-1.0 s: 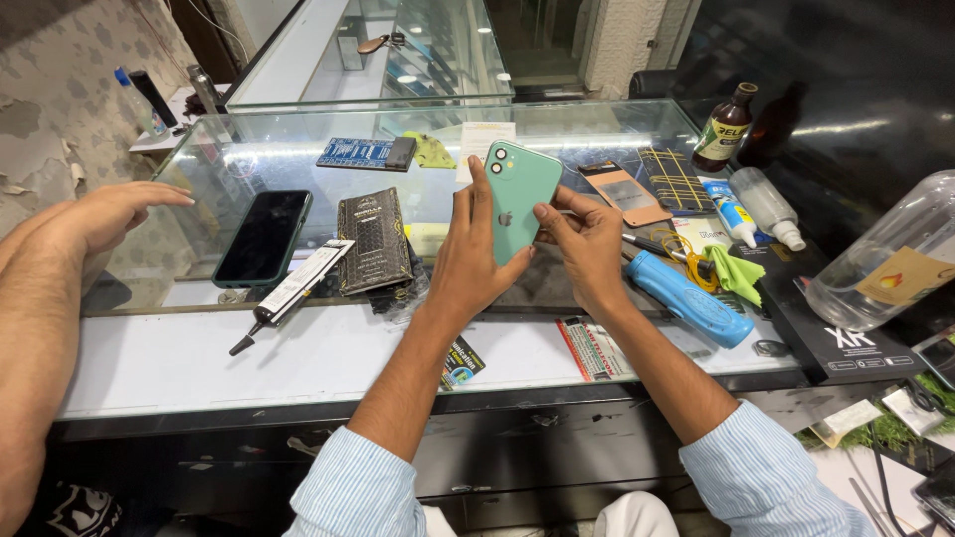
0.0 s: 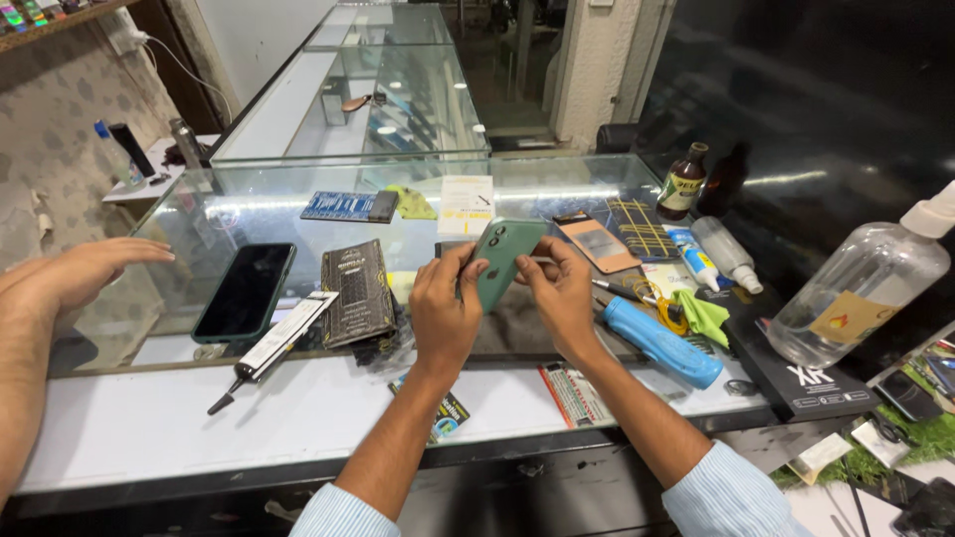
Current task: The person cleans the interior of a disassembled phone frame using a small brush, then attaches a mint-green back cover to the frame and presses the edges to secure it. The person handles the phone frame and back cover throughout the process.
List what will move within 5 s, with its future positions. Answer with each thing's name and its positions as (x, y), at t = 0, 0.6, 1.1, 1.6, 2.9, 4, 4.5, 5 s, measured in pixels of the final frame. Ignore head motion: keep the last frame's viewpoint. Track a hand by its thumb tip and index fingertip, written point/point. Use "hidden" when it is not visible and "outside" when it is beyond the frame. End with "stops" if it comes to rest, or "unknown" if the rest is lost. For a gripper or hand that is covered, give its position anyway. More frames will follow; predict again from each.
mint-green phone housing: (501, 263) (503, 267) (506, 259) (499, 252) (509, 228) (550, 249) (554, 247) (528, 242)
left hand: (479, 263)/(475, 251) (483, 261)/(474, 253) (494, 276)/(473, 276) (494, 275)/(485, 271) (501, 292)/(496, 251) (523, 324)/(543, 272) (546, 338)/(549, 270) (533, 308)/(507, 246)
right hand: (522, 258)/(518, 245) (521, 259)/(520, 239) (534, 253)/(534, 235) (505, 278)/(509, 249) (483, 294)/(548, 215) (545, 252)/(514, 239) (611, 227)/(524, 216) (538, 256)/(526, 220)

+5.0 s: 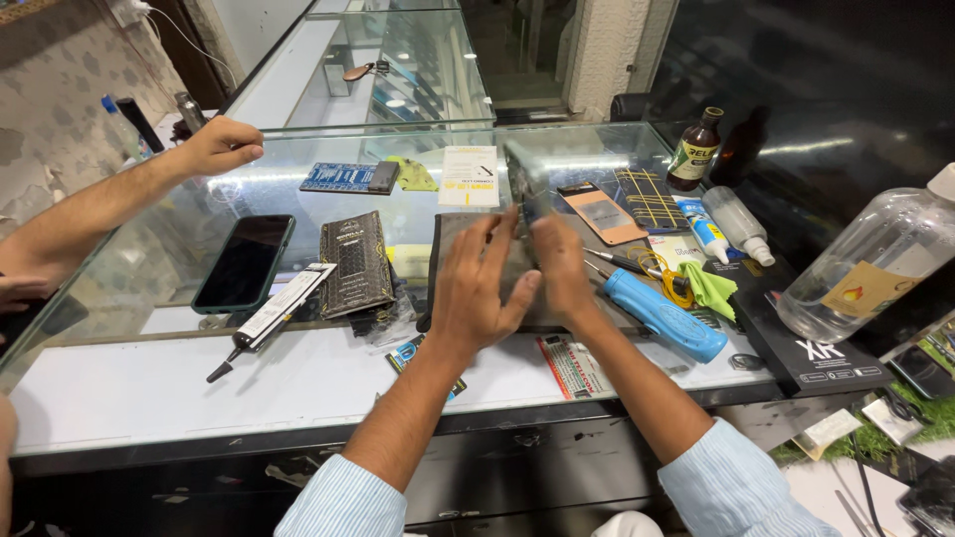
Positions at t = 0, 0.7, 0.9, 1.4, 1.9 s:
mint-green phone housing: (530, 204) (514, 235) (499, 247) (490, 250) (506, 258)
left hand: (534, 272)/(507, 208) (470, 231)/(460, 209) (465, 219)/(465, 202) (461, 223)/(465, 211) (473, 246)/(472, 223)
right hand: (540, 219)/(529, 183) (502, 273)/(505, 201) (499, 282)/(482, 218) (486, 294)/(482, 216) (543, 250)/(521, 224)

